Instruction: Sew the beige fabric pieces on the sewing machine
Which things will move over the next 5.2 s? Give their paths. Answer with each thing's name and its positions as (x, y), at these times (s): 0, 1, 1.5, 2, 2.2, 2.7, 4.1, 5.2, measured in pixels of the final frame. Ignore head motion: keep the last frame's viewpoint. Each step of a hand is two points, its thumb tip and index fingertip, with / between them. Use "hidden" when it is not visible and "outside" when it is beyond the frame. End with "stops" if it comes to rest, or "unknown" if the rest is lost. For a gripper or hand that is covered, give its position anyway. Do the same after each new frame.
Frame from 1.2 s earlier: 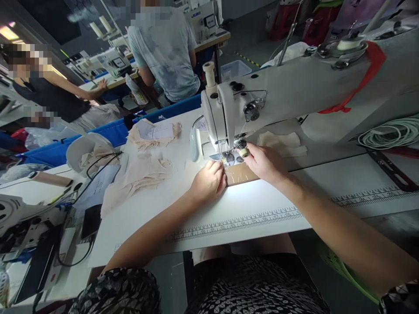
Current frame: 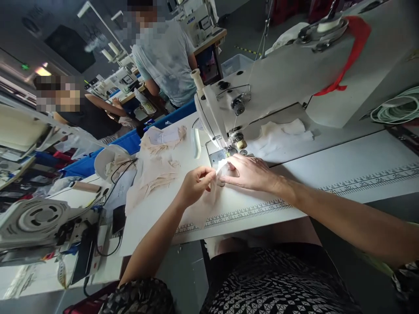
sheer beige fabric piece: hidden (179, 202) (175, 196) (186, 195) (205, 194) (188, 187) (185, 192) (186, 189)
left hand: (216, 172)/(216, 179) (179, 169)/(182, 170) (148, 163)/(152, 171) (200, 174)/(200, 178) (226, 168)/(223, 171) (223, 169)/(221, 171) (227, 178)/(232, 169) (230, 173)/(234, 165)
right hand: (223, 177)/(229, 172) (239, 165)/(240, 173) (239, 177)/(230, 182) (240, 180)/(231, 176) (239, 180)/(234, 179) unknown

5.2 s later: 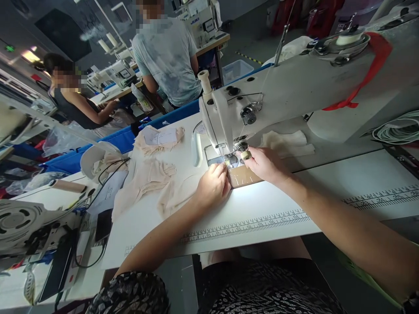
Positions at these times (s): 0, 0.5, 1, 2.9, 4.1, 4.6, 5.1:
left hand: (227, 179)/(232, 171) (229, 176)/(229, 171) (207, 164)/(207, 159) unknown
right hand: (240, 153)/(240, 161) (243, 153)/(240, 162) (235, 176)/(227, 177) (278, 199)/(270, 200) (281, 148)/(278, 150) unknown

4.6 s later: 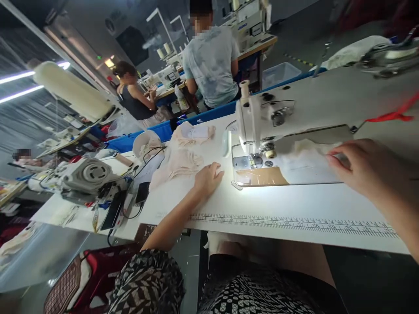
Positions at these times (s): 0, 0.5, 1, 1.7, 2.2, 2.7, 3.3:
sheer beige fabric piece: hidden (187, 176) (190, 178) (198, 185) (227, 192) (221, 194) (225, 189)
small white label: (241, 179) (241, 179) (241, 179) (242, 181) (244, 179) (247, 178) (248, 171)
left hand: (218, 172)/(218, 168) (191, 167)/(192, 168) (193, 167)/(190, 168) (203, 164)/(199, 165) (250, 172)/(250, 167) (242, 175)/(241, 172) (247, 174)/(241, 174)

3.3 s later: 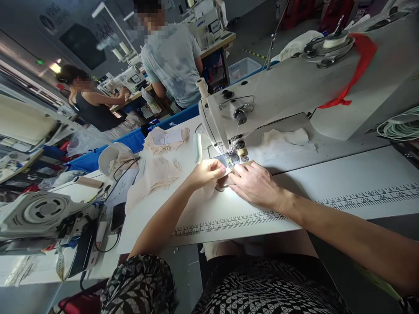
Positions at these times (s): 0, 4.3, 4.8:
sheer beige fabric piece: (209, 192) (218, 189) (210, 178)
left hand: (228, 173)/(222, 173) (243, 177)/(234, 174) (236, 175)/(235, 175)

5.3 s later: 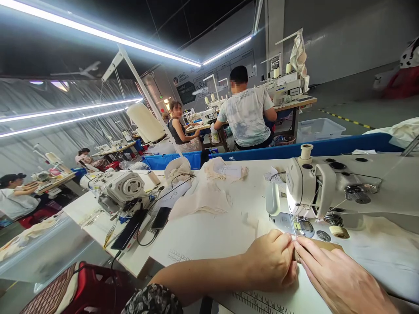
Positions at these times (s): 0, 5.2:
left hand: (299, 265)/(292, 250) (291, 264)/(288, 251)

